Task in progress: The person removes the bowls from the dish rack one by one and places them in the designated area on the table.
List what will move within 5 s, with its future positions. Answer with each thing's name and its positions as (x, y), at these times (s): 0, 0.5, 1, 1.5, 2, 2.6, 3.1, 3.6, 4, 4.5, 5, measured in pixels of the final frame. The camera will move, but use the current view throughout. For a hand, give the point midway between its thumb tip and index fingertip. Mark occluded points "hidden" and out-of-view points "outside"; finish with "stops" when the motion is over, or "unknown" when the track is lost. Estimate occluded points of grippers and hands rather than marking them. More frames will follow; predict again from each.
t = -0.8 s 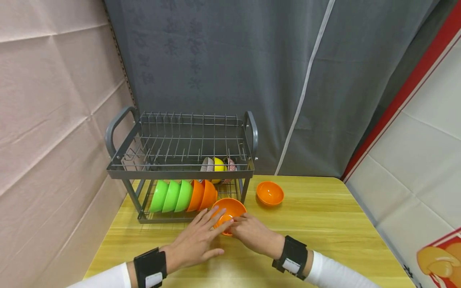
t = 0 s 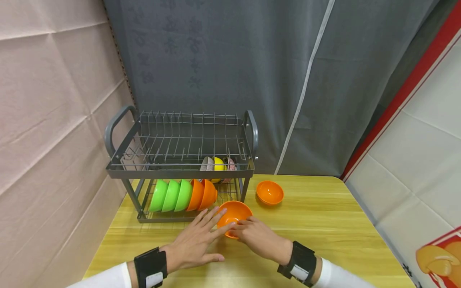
orange bowl: (235, 218) (241, 219) (249, 217) (257, 214) (268, 209) (278, 204) (279, 201) (278, 195) (277, 190) (274, 189) (272, 188)
right hand: (233, 240) (241, 240) (249, 237) (256, 234) (268, 227) (277, 221) (278, 217) (277, 214) (277, 208) (275, 206) (271, 204)

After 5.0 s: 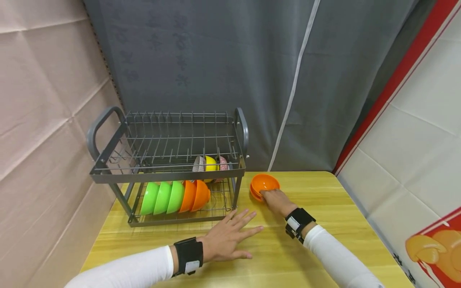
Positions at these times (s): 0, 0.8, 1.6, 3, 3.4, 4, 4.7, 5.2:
right hand: (264, 201) (263, 203) (262, 203) (261, 200) (258, 196) (254, 199) (252, 206) (249, 211)

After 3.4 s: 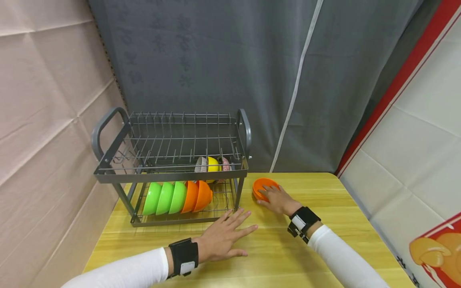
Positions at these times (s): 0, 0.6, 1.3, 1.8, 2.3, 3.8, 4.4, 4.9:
left hand: (255, 242) (249, 240) (244, 237) (238, 234) (233, 232) (216, 217) (209, 203) (204, 198)
right hand: (260, 197) (256, 200) (254, 207) (251, 212) (246, 218) (231, 235) unknown

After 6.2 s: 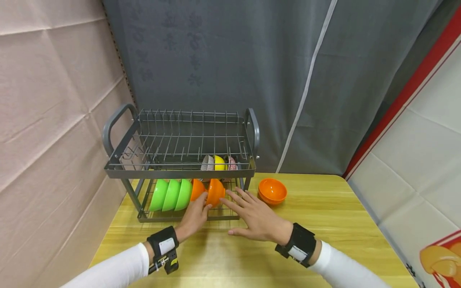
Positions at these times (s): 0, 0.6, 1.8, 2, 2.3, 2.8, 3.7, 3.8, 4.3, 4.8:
orange bowl: (216, 193) (218, 194) (220, 200) (220, 200) (219, 198) (219, 199) (222, 200) (223, 201) (225, 204) (227, 209)
left hand: (213, 204) (215, 208) (219, 218) (218, 217) (215, 217) (213, 219) (222, 216) (222, 216) (225, 216) (227, 221)
right hand: (225, 217) (221, 212) (217, 215) (218, 212) (220, 214) (226, 221) (228, 223) (228, 223) (230, 227) (234, 233)

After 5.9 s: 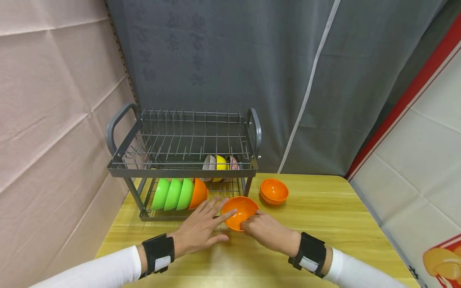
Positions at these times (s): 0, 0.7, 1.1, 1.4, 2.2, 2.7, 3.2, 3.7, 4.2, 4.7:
orange bowl: (240, 214) (252, 213) (258, 210) (263, 206) (273, 198) (279, 192) (281, 188) (278, 186) stops
left hand: (233, 226) (240, 228) (245, 229) (248, 230) (259, 235) unknown
right hand: (248, 237) (259, 238) (265, 233) (269, 229) (276, 221) (280, 213) (283, 205) (279, 203) (276, 202) (272, 200)

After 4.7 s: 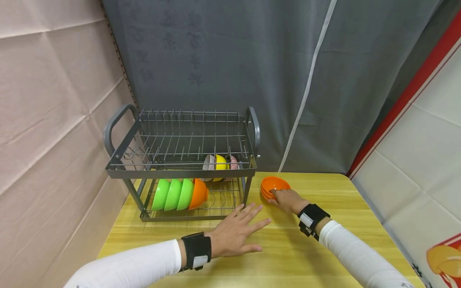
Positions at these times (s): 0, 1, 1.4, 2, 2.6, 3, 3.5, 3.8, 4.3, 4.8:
left hand: (269, 237) (261, 237) (254, 233) (246, 227) unknown
right hand: (272, 198) (267, 200) (263, 205) (254, 214) (245, 220) (240, 225) (231, 228) (228, 231) (227, 233) unknown

